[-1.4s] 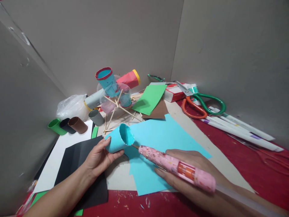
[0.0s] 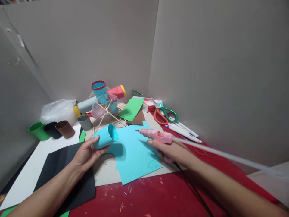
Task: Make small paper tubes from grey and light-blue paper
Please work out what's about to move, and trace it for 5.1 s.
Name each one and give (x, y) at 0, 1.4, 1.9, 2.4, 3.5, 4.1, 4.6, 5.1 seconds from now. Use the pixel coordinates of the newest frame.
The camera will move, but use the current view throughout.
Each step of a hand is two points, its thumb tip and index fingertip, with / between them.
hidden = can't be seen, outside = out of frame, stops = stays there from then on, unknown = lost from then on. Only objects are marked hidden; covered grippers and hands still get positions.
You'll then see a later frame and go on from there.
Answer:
light-blue paper tube: (106, 136) (109, 148) (108, 146) (112, 159) (143, 148) (143, 146) (152, 149) (155, 151)
pink hot glue gun: (158, 137) (178, 137) stops
left hand: (101, 137)/(100, 135) (108, 149)/(110, 145) (106, 145)/(108, 143) (113, 161)/(111, 157) (113, 159)/(115, 158) (112, 142)/(111, 137) (116, 139)/(113, 134) (118, 142)/(111, 137)

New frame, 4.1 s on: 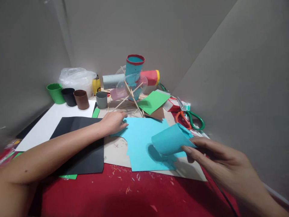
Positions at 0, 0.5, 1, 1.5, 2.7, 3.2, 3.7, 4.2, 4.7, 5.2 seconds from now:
light-blue paper tube: (172, 140) (180, 146) (188, 150) (202, 152) (155, 147) (150, 149) stops
light-blue paper sheet: (148, 142) (150, 143) (146, 141) (152, 138) (154, 132) stops
left hand: (127, 125)/(125, 120) (129, 124)/(126, 118) (132, 128)/(125, 120) (133, 120)/(128, 119) (135, 138)/(138, 137) (134, 140)/(136, 142) stops
right hand: (183, 148)/(185, 152) (190, 155)/(192, 158) (205, 161)/(200, 163) (225, 167)/(213, 165) (165, 157)/(164, 159) (159, 159)/(157, 163) (158, 158)/(157, 164) (157, 158)/(156, 163) (157, 157)/(155, 163) (156, 151)/(150, 128)

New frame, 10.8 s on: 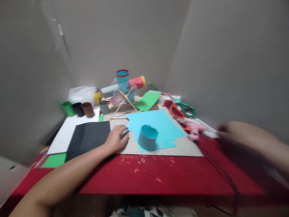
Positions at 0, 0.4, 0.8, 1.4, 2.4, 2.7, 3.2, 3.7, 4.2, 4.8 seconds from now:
light-blue paper tube: (148, 137) (148, 137) (148, 137) (148, 137) (148, 137) (148, 137) (148, 137) (148, 137) (148, 137) (156, 140)
light-blue paper sheet: (155, 127) (155, 127) (155, 127) (155, 127) (155, 127) (155, 127) (155, 127) (155, 127) (156, 128) (147, 121)
small red-handled scissors: (217, 141) (217, 141) (223, 144) (234, 150) (191, 158) (198, 158) (201, 158) (200, 158) (198, 157) (196, 150)
left hand: (128, 136)/(129, 130) (130, 137)/(132, 133) (129, 138)/(132, 136) (129, 140)/(132, 138) (161, 131)/(162, 118) (169, 140)/(169, 126) (171, 131)/(169, 117) (131, 127)/(128, 123) (137, 126)/(131, 125) (133, 126)/(129, 124)

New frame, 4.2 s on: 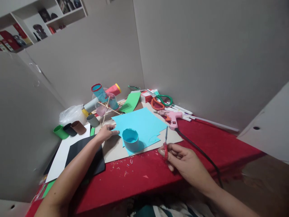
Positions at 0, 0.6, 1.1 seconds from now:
light-blue paper sheet: (140, 128) (129, 125) (127, 131)
small red-handled scissors: (166, 148) (160, 142) (149, 143)
left hand: (121, 132)/(117, 132) (115, 134)/(113, 133) (111, 137)/(104, 136)
right hand: (156, 152)/(164, 159) (153, 145)/(152, 146) (145, 146)/(143, 145)

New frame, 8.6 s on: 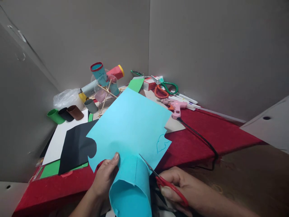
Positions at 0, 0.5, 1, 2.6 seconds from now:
light-blue paper tube: hidden (132, 188) (143, 141) (135, 151)
light-blue paper sheet: hidden (136, 133) (146, 128) (166, 143)
small red-handled scissors: (162, 180) (162, 182) (164, 167) (164, 182)
right hand: (159, 190)/(175, 202) (162, 193)/(180, 206) (154, 165)/(168, 187) (159, 167)/(169, 205)

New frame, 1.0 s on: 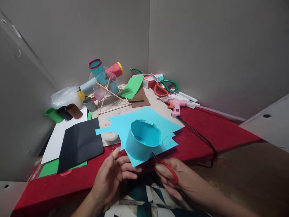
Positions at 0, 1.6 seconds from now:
light-blue paper tube: (143, 139) (134, 150)
light-blue paper sheet: (145, 127) (166, 142)
small red-handled scissors: (163, 166) (164, 181)
left hand: (116, 154)/(128, 147) (132, 165)/(127, 163)
right hand: (153, 164)/(168, 185) (159, 166)/(169, 203)

